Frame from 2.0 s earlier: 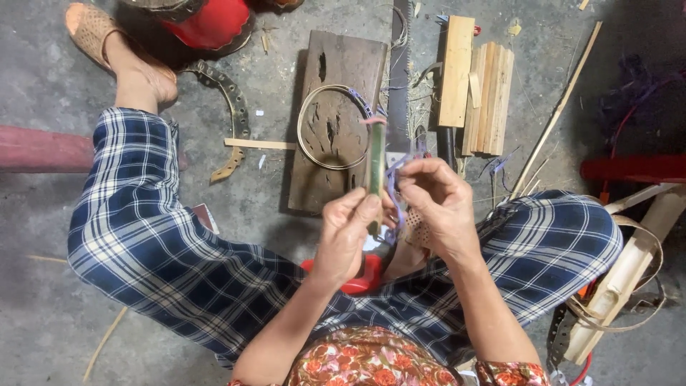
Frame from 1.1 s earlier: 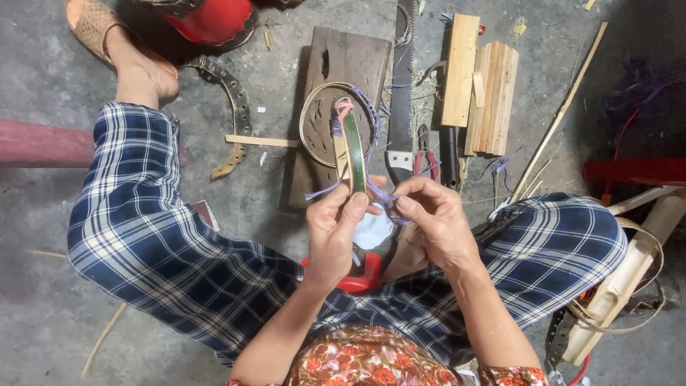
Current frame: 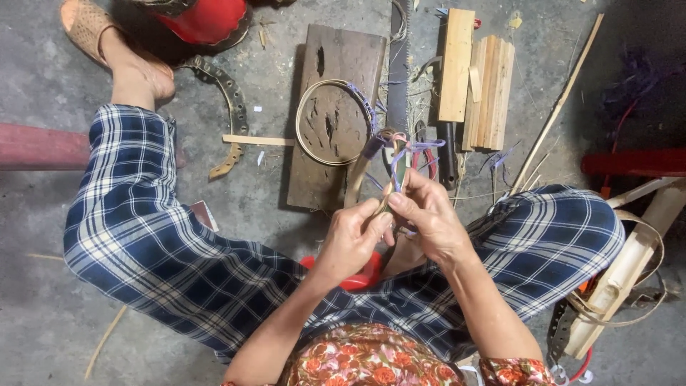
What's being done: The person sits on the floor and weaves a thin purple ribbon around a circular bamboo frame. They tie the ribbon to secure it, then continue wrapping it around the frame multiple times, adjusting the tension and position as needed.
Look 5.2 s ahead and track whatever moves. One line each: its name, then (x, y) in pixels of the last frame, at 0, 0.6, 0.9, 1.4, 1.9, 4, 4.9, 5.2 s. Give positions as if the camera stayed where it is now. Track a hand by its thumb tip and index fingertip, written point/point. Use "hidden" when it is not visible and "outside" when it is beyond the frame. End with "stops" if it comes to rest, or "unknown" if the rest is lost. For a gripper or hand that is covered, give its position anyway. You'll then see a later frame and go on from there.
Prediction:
green and tan bamboo hoop: (377, 177) (388, 193) (316, 164) (366, 159) (359, 159) outside outside (262, 73)
thin purple ribbon: (399, 166) (384, 188) (430, 145) (401, 158) (402, 180) (339, 192) (485, 274) (545, 307)
left hand: (392, 214)/(393, 229) (384, 215)/(385, 235) (335, 186)/(347, 196) (400, 196)/(405, 193) (388, 194)/(397, 195) (93, 7)/(85, 14) (197, 45)/(196, 64) (298, 145)/(306, 136)
right hand: (383, 197)/(385, 202) (372, 205)/(386, 215) (430, 171)/(422, 171) (399, 175)/(402, 155) (404, 189)/(401, 178) (450, 271)/(467, 261) outside (470, 194)/(476, 178)

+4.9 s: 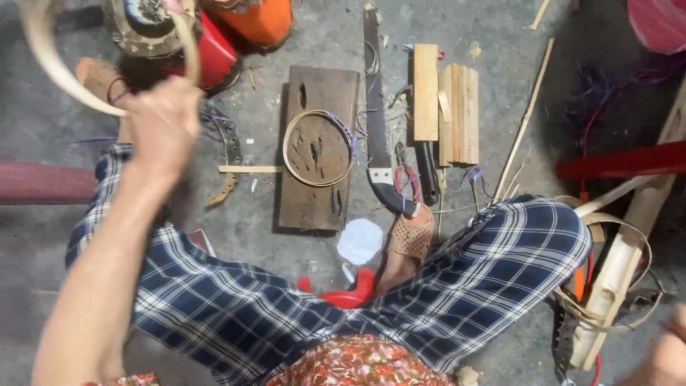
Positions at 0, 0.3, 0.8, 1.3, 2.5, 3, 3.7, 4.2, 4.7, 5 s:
green and tan bamboo hoop: (110, 43) (245, 105) (322, 165) (349, 177) (356, 207) (370, 211) (361, 211) (329, 203) (333, 176) (353, 173)
thin purple ribbon: (455, 271) (513, 298) (388, 195) (411, 196) (390, 204) (434, 254) (366, 240) (360, 237) (389, 183) (367, 217)
left hand: (190, 87)/(190, 103) (279, 165)/(286, 156) (353, 227)/(355, 227) (365, 238)/(371, 228) (337, 214)/(356, 210) (358, 233)/(367, 211) (354, 240)/(365, 227) (353, 239)/(364, 242) (347, 240)/(356, 227) (343, 241)/(356, 232)
right hand: (669, 234)/outside (431, 196)/(435, 182) (352, 217)/(350, 211) (383, 203)/(377, 209) (392, 211)/(375, 216) (351, 222)/(345, 221) (365, 240)/(364, 244) (362, 259)/(369, 257) (381, 196)/(381, 207) (372, 215)/(373, 207)

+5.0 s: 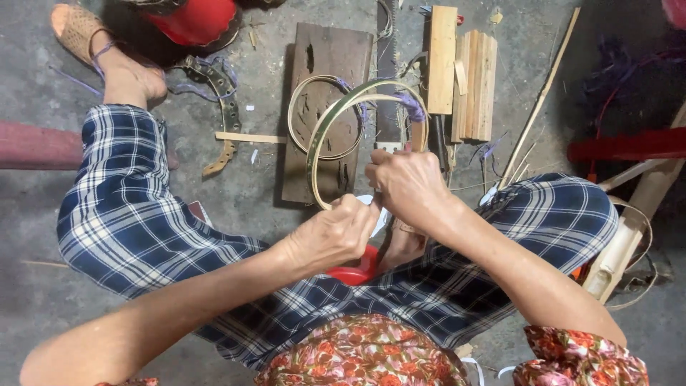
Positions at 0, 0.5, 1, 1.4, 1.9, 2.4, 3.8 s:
green and tan bamboo hoop: (367, 145) (364, 177) (358, 174) (358, 164) (358, 169) (360, 177) (338, 170)
thin purple ribbon: (377, 193) (362, 201) (351, 189) (366, 214) (383, 222) (421, 176) (356, 199)
left hand: (354, 218)/(368, 208) (345, 231)/(358, 228) (343, 192)/(355, 177) (346, 181)/(355, 166) (364, 188)/(372, 179) (362, 231)/(385, 232) (326, 191)/(335, 180)
right hand: (383, 191)/(384, 182) (364, 190)/(369, 191) (355, 215)/(355, 174) (374, 244)/(387, 269) (397, 263)/(417, 284) (417, 135)/(446, 154) (367, 215)/(382, 230)

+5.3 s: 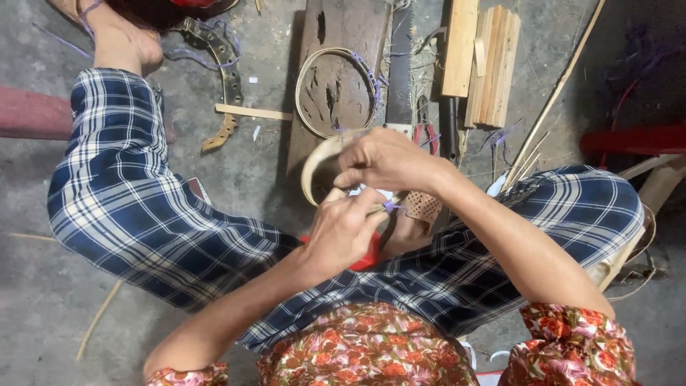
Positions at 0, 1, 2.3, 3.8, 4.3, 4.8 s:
green and tan bamboo hoop: (348, 177) (327, 147) (383, 130) (393, 160) (408, 159) (411, 163)
thin purple ribbon: (381, 200) (378, 206) (384, 174) (396, 186) (405, 182) (417, 184)
left hand: (386, 214)/(387, 200) (294, 144)/(295, 152) (373, 165)/(371, 159) (388, 183)/(386, 185) (382, 184)/(382, 179) (381, 196)/(388, 199)
right hand: (334, 181)/(339, 182) (432, 265)/(437, 263) (393, 175)/(385, 175) (396, 186)/(392, 197) (379, 185)/(380, 193) (391, 184)/(395, 192)

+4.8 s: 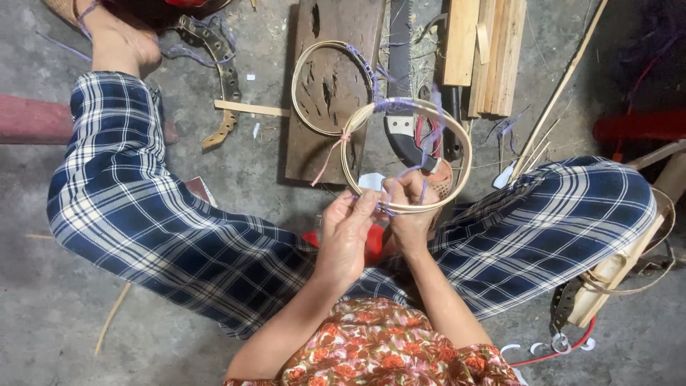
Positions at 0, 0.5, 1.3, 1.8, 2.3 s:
green and tan bamboo hoop: (406, 155) (285, 147) (328, 155) (351, 193) (348, 196)
thin purple ribbon: (413, 177) (253, 179) (398, 196) (461, 211) (446, 214)
left hand: (375, 191)/(382, 193) (270, 162)/(272, 164) (331, 182)/(327, 191) (346, 214)/(347, 225) (342, 219)/(340, 231)
right hand: (388, 178)/(391, 186) (411, 263)/(389, 220) (427, 213)/(433, 230) (545, 158)/(553, 183) (536, 156)/(557, 184)

